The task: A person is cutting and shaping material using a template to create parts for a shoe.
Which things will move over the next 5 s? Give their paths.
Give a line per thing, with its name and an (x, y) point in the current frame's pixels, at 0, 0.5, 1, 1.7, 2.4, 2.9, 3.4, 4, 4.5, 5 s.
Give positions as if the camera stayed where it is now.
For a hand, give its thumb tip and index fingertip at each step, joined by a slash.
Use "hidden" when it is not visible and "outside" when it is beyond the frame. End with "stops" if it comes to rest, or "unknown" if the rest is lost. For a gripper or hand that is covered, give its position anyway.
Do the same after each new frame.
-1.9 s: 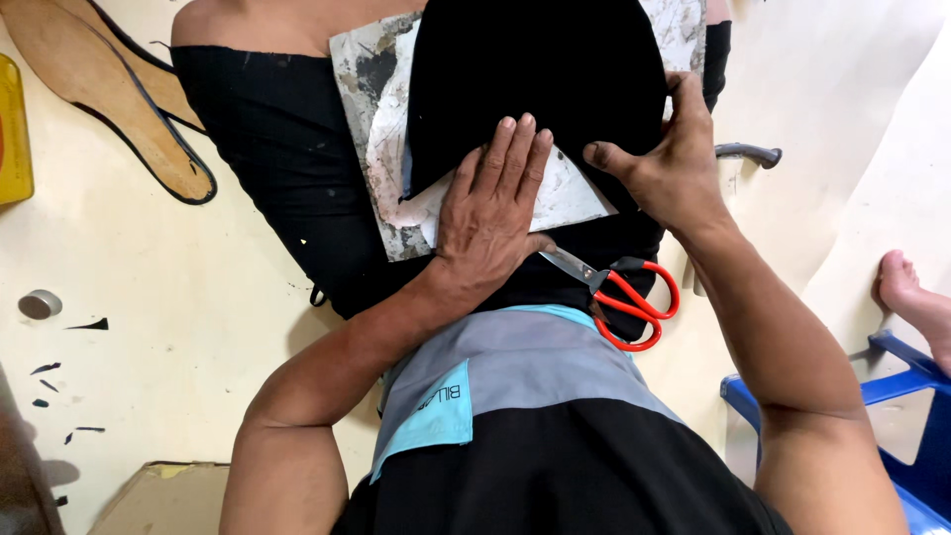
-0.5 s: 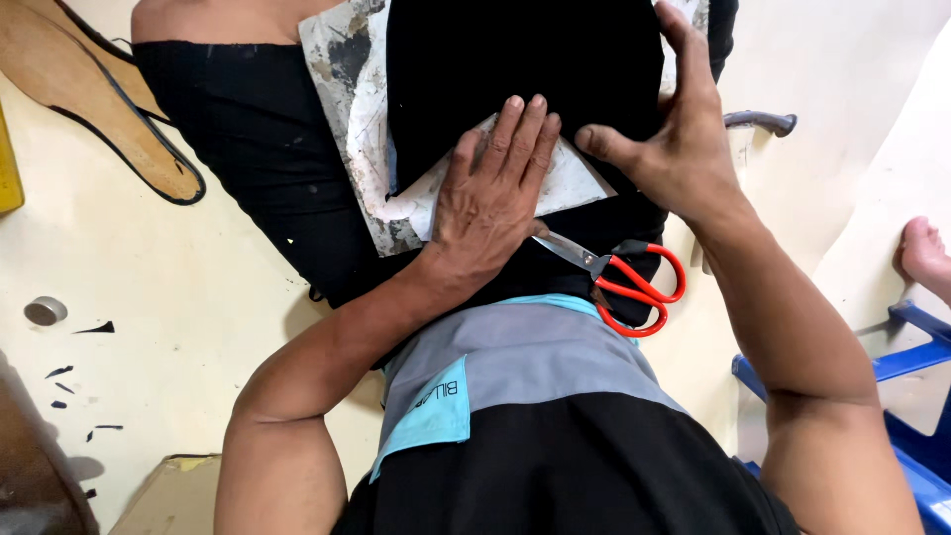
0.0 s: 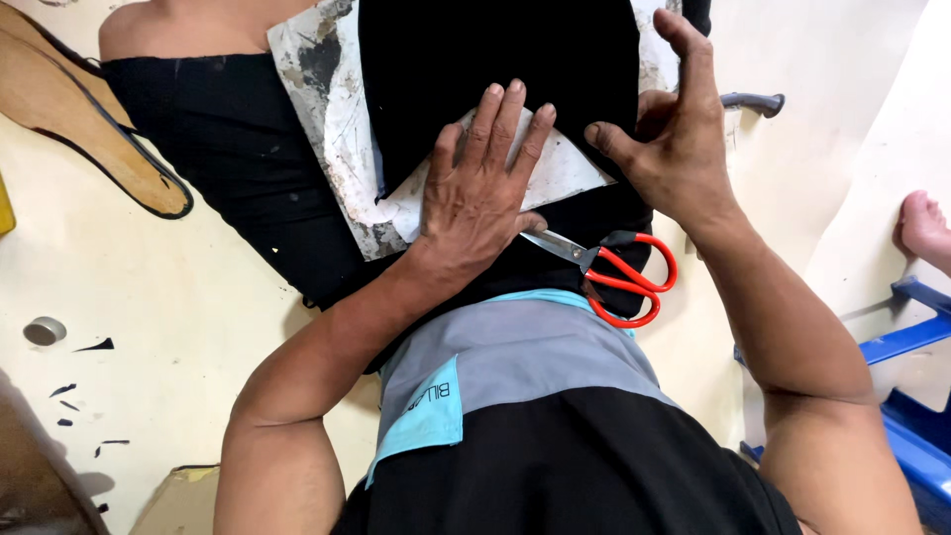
left hand: (541, 221)/(551, 109) (541, 226)/(545, 109) (534, 224)/(545, 110) (547, 232)/(569, 118) (545, 243)/(589, 140) (545, 239)/(591, 136) (546, 238)/(588, 135) (546, 240)/(589, 143) (540, 251)/(596, 153) (544, 253)/(604, 163)
right hand: (592, 127)/(655, 20) (595, 122)/(646, 23) (588, 127)/(641, 28) (608, 154)/(653, 50) (610, 158)/(651, 82) (640, 172)/(648, 111) (616, 163)/(646, 90) (609, 162)/(646, 91) (611, 166)/(646, 99) (613, 169)/(649, 100)

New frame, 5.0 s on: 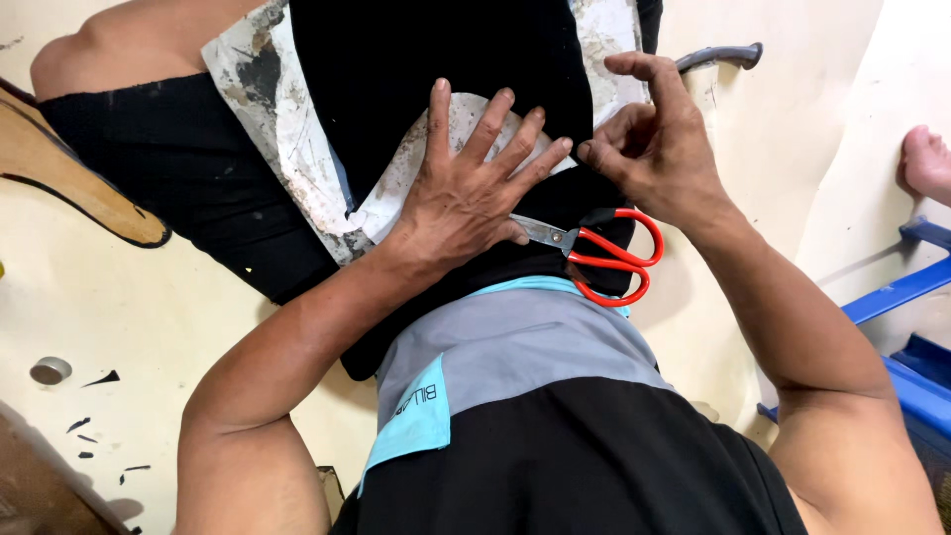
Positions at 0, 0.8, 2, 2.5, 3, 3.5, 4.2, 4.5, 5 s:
black fabric shoe upper: (440, 49) (440, 47) (436, 42) (438, 42) (437, 37) (472, 53) (462, 32) (525, 26) (545, 28)
left hand: (524, 240)/(571, 141) (533, 240)/(573, 143) (523, 210)/(512, 98) (528, 210)/(506, 100) (521, 210)/(520, 107) (544, 243)/(539, 145) (531, 212)/(510, 148) (530, 176)/(495, 160) (496, 177)/(447, 100)
right hand: (581, 147)/(608, 70) (587, 143)/(601, 71) (561, 146)/(584, 37) (558, 148)/outside (586, 98)/outside (548, 110)/outside (526, 82)/(531, 65) (594, 46)/outside (600, 52)/outside

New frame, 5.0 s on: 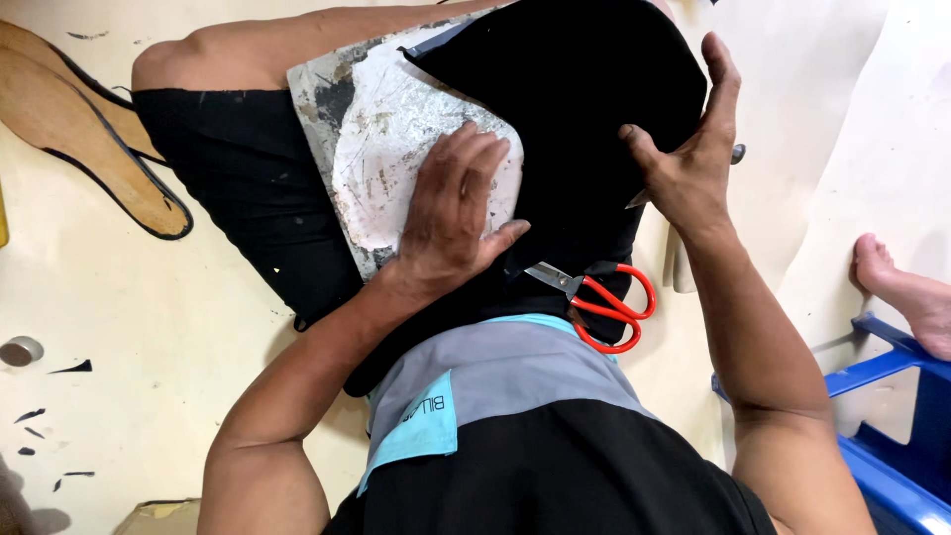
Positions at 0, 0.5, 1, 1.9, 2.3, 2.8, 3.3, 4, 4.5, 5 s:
black fabric shoe upper: (587, 101) (605, 137) (589, 159) (594, 163) (584, 171) (612, 178) (607, 183) (600, 179) (590, 174) (589, 168)
left hand: (524, 217)/(500, 144) (513, 225)/(540, 196) (467, 98)/(485, 13) (465, 108)/(471, 74) (566, 87)/(535, 75) (585, 53)/(491, 98) (595, 100)/(488, 117) (461, 98)/(460, 66) (461, 116)/(457, 80) (464, 75)/(456, 76)
right hand: (630, 127)/(711, 39) (642, 96)/outside (503, 101)/(520, 49) (537, 146)/(529, 53) (544, 149)/(534, 104) (543, 178)/(540, 151) (558, 153)/(581, 117) (558, 156)/(537, 65) (501, 91)/(526, 81) (507, 86)/(536, 78)

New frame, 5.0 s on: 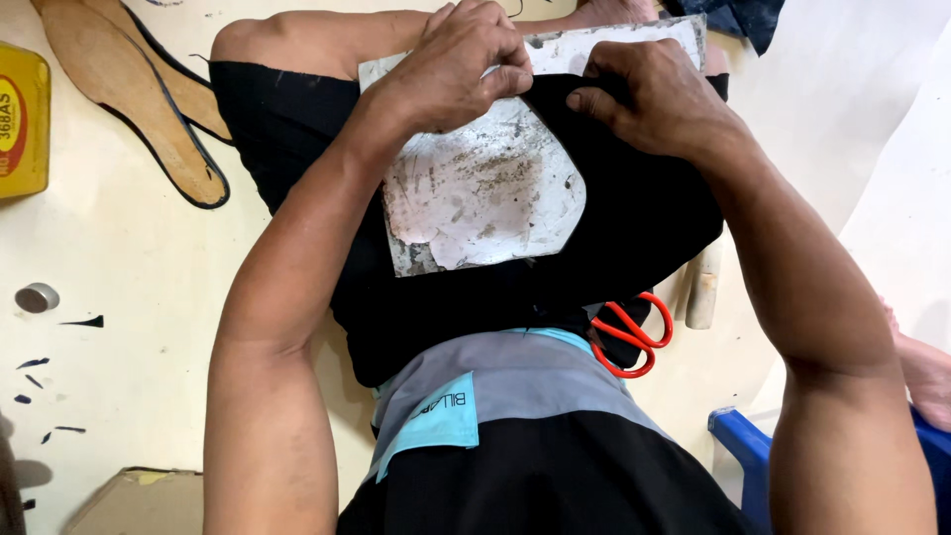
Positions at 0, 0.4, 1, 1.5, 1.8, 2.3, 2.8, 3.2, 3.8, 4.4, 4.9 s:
left hand: (532, 84)/(523, 85) (540, 73)/(516, 81) (537, 70)/(510, 77) (532, 71)/(507, 79) (533, 75)/(504, 81) (532, 84)/(509, 73) (505, 83)/(523, 98) (518, 118)/(536, 94) (541, 180)/(544, 101) (544, 194)/(545, 102) (535, 203)/(549, 109)
right hand: (570, 101)/(599, 97) (576, 103)/(599, 98) (577, 101)/(597, 99) (576, 101)/(598, 94) (575, 100)/(600, 94) (576, 101)/(602, 94) (575, 97)/(602, 88) (584, 132)/(603, 77) (587, 131)/(613, 81) (590, 150)/(631, 112) (590, 152)/(623, 115)

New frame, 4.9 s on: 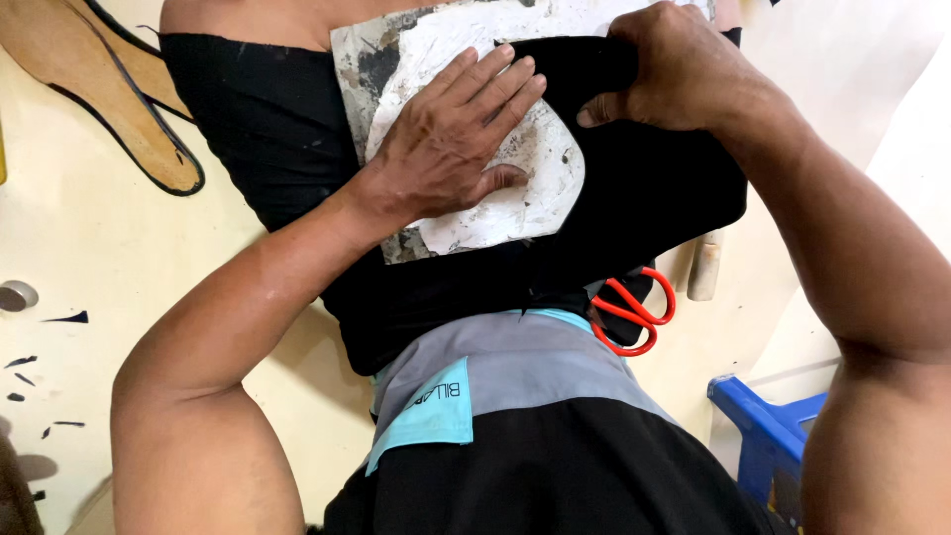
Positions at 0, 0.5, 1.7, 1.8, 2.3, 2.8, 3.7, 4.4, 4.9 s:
left hand: (530, 183)/(543, 81) (530, 190)/(543, 83) (543, 211)/(562, 102) (543, 213)/(561, 101) (544, 214)/(563, 104) (545, 212)/(567, 108) (576, 227)/(565, 114) (581, 227)/(566, 113) (576, 224)/(580, 132)
right hand: (588, 126)/(624, 83) (589, 123)/(627, 79) (602, 133)/(617, 71) (603, 132)/(618, 75) (606, 129)/(585, 45) (605, 125)/(601, 52) (607, 148)/(632, 82) (610, 148)/(634, 81) (612, 144)/(626, 77)

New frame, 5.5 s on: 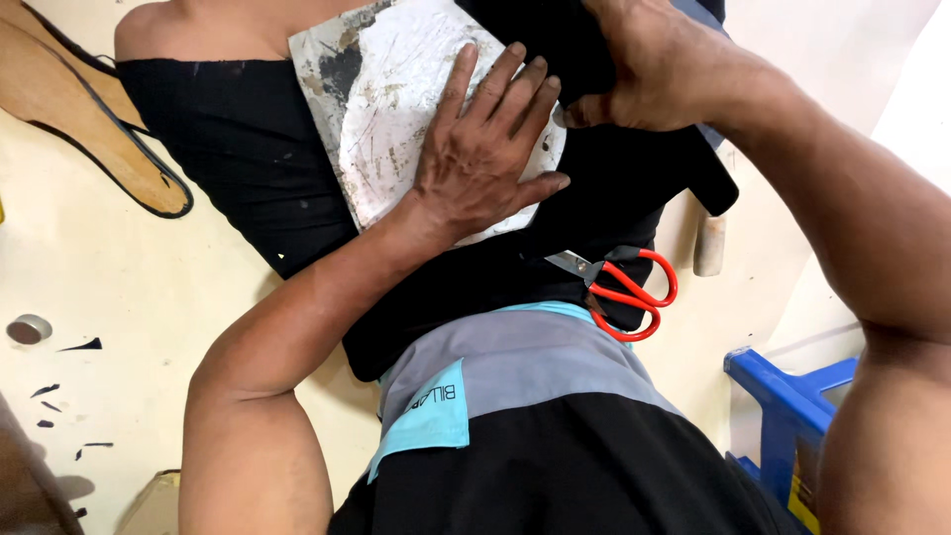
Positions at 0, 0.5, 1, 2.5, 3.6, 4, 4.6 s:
black fabric shoe upper: (621, 131) (625, 120) (625, 121) (626, 122) (635, 118) (638, 114) (648, 90)
left hand: (582, 177)/(556, 79) (582, 179)/(550, 84) (575, 177)/(554, 84) (575, 180)/(567, 96) (563, 179)/(578, 119) (563, 184)/(579, 124) (567, 187)/(598, 118)
right hand: (581, 122)/(567, 4) (593, 101)/(593, 9) (595, 99)/(591, 8) (599, 113)/(593, 25) (610, 103)/outside (620, 103)/(618, 9) (688, 95)/outside

